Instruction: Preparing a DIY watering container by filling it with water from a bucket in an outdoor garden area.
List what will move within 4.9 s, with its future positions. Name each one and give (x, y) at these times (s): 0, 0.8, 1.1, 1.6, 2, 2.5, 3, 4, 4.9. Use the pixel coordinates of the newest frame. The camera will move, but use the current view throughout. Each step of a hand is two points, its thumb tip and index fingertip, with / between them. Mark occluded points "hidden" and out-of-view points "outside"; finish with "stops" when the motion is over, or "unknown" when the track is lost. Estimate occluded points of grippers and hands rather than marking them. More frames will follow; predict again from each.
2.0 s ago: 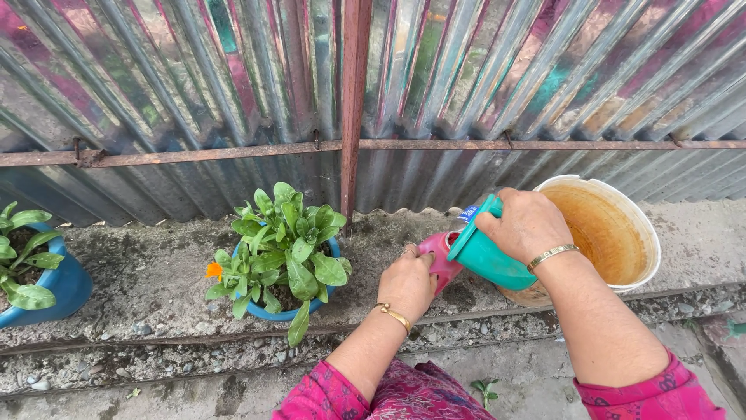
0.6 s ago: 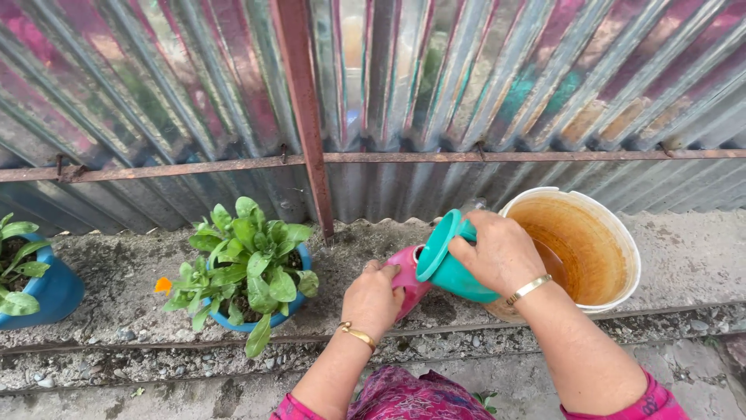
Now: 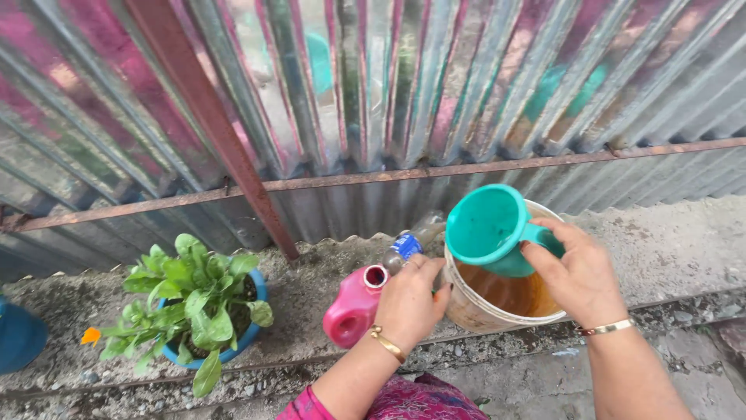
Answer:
teal plastic mug: (495, 231) (493, 270) (487, 271) (486, 278) (486, 265) (503, 226) (435, 244) (415, 280) (411, 282)
pink plastic jug: (354, 307) (354, 307) (354, 307) (354, 307) (354, 307) (354, 307) (357, 299) (370, 282) (370, 282)
left hand: (446, 286)/(444, 263) (481, 284)/(472, 256) (483, 281)/(474, 255) (484, 278)/(475, 256) (492, 283)/(478, 253) (470, 288)/(442, 247) (394, 293)/(374, 261) (361, 299)/(352, 271) (359, 305)/(351, 275)
right hand: (526, 248)/(531, 227) (501, 277)/(500, 261) (498, 278)/(496, 264) (499, 275)/(501, 268) (507, 266)/(507, 253) (547, 249)/(545, 233) (487, 260)/(481, 244) (452, 284)/(453, 273) (442, 281)/(449, 269)

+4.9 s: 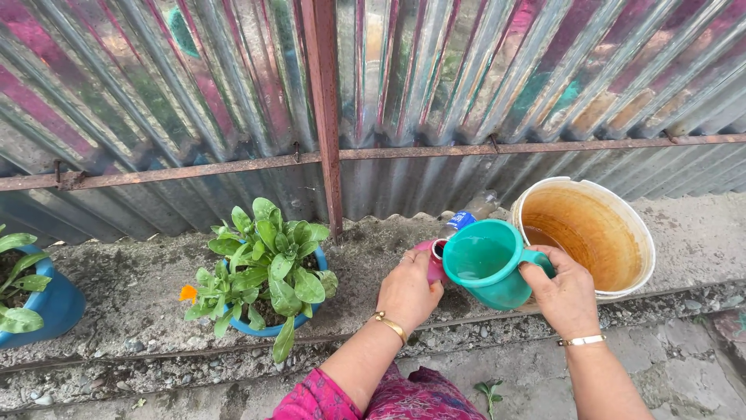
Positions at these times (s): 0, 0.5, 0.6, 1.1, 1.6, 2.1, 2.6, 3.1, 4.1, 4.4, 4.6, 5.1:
right hand: (524, 263)/(526, 253) (521, 263)/(525, 251) (521, 263)/(525, 251) (520, 261)/(524, 250) (517, 261)/(523, 247) (516, 260)/(521, 245) (514, 259)/(520, 244) (512, 257)/(519, 241) (509, 255)/(517, 239) stops

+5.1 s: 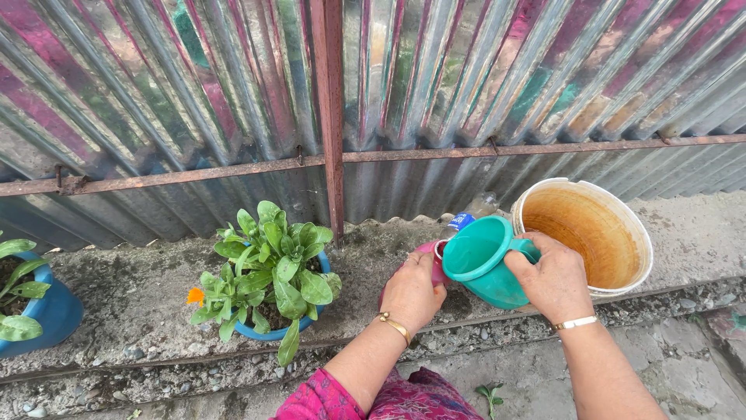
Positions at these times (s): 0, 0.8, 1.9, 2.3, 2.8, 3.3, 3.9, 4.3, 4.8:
right hand: (510, 254)/(518, 239) (506, 252)/(516, 236) (501, 250)/(513, 235) (500, 249)/(512, 235) stops

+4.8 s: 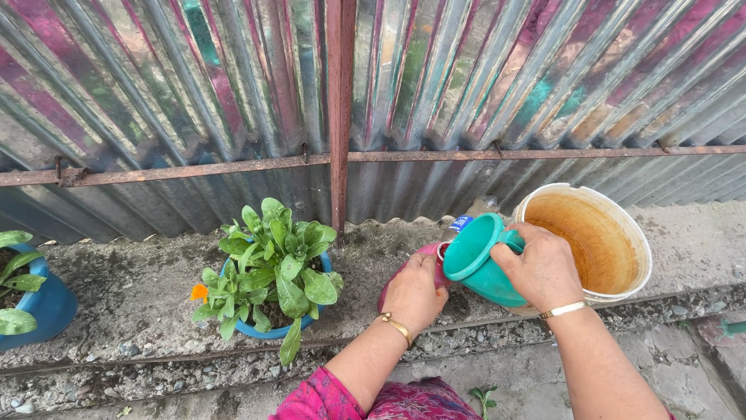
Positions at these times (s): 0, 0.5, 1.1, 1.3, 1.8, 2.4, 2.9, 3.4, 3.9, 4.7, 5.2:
teal plastic mug: (484, 259) (484, 259) (483, 258) (483, 258) (480, 255) (477, 254) (468, 252) (461, 250) (470, 255) (591, 219) (563, 250)
pink plastic jug: (429, 266) (429, 266) (430, 265) (430, 265) (430, 266) (429, 266) (429, 267) (427, 267) (429, 270) (416, 286) (416, 286)
left hand: (440, 289)/(430, 265) (439, 290)/(430, 264) (439, 290)/(430, 265) (440, 291)/(430, 265) (438, 291)/(429, 263) (439, 290)/(430, 261) (439, 291)/(431, 260) (439, 292)/(429, 265) (448, 289)/(431, 264) (538, 273)/(523, 235) (564, 278)/(553, 243)
right hand: (498, 248)/(511, 231) (495, 246)/(508, 229) (492, 243)/(507, 225) (490, 242)/(505, 226) (485, 237)/(498, 220) (476, 233)/(492, 216) (463, 231)/(479, 219) (447, 233)/(466, 223) (464, 237)/(480, 227) (616, 224)/(620, 202) (572, 257)/(569, 242)

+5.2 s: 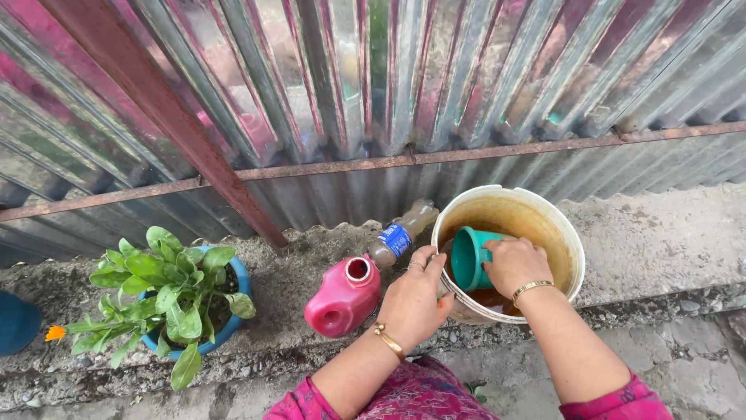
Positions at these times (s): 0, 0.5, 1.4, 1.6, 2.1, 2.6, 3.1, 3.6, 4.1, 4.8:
teal plastic mug: (478, 258) (474, 268) (476, 259) (480, 257) (462, 231) (378, 277) (363, 285) (360, 284) (358, 283) (352, 283)
pink plastic jug: (343, 297) (343, 297) (343, 297) (343, 297) (343, 297) (332, 288) (338, 282) (338, 282) (335, 281) (331, 282)
left hand: (448, 295)/(441, 256) (447, 298)/(441, 258) (445, 298)/(438, 256) (445, 304)/(439, 257) (400, 292)/(386, 247) (342, 309)/(327, 266) (331, 314)/(321, 272) (331, 319)/(321, 278) (330, 318)/(320, 277) (330, 320)/(322, 284)
right hand: (485, 265)/(486, 249) (485, 276)/(484, 266) (487, 266)/(490, 247) (500, 250)/(507, 236) (497, 232)/(503, 207) (403, 270)/(412, 249) (376, 271)/(391, 251) (370, 266)/(387, 246) (365, 265)/(384, 245) (357, 261)/(377, 243)

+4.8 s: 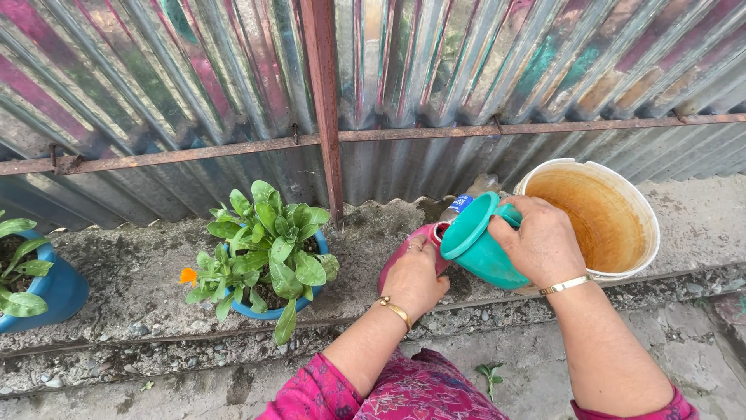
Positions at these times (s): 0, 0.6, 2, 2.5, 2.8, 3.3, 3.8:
teal plastic mug: (483, 241) (482, 240) (477, 238) (472, 236) (469, 234) (471, 236) (504, 194)
pink plastic jug: (417, 253) (417, 253) (416, 252) (416, 252) (416, 252) (421, 254) (423, 274)
left hand: (442, 282)/(427, 250) (441, 282)/(427, 254) (440, 282)/(426, 254) (440, 281)/(427, 249) (441, 281)/(427, 251) (445, 279)/(429, 255) (480, 234)/(461, 198)
right hand: (493, 220)/(505, 205) (490, 216)/(502, 202) (476, 207)/(489, 198) (465, 201)/(484, 194) (458, 197)/(479, 192) (457, 194)/(474, 187) (544, 183)/(540, 171)

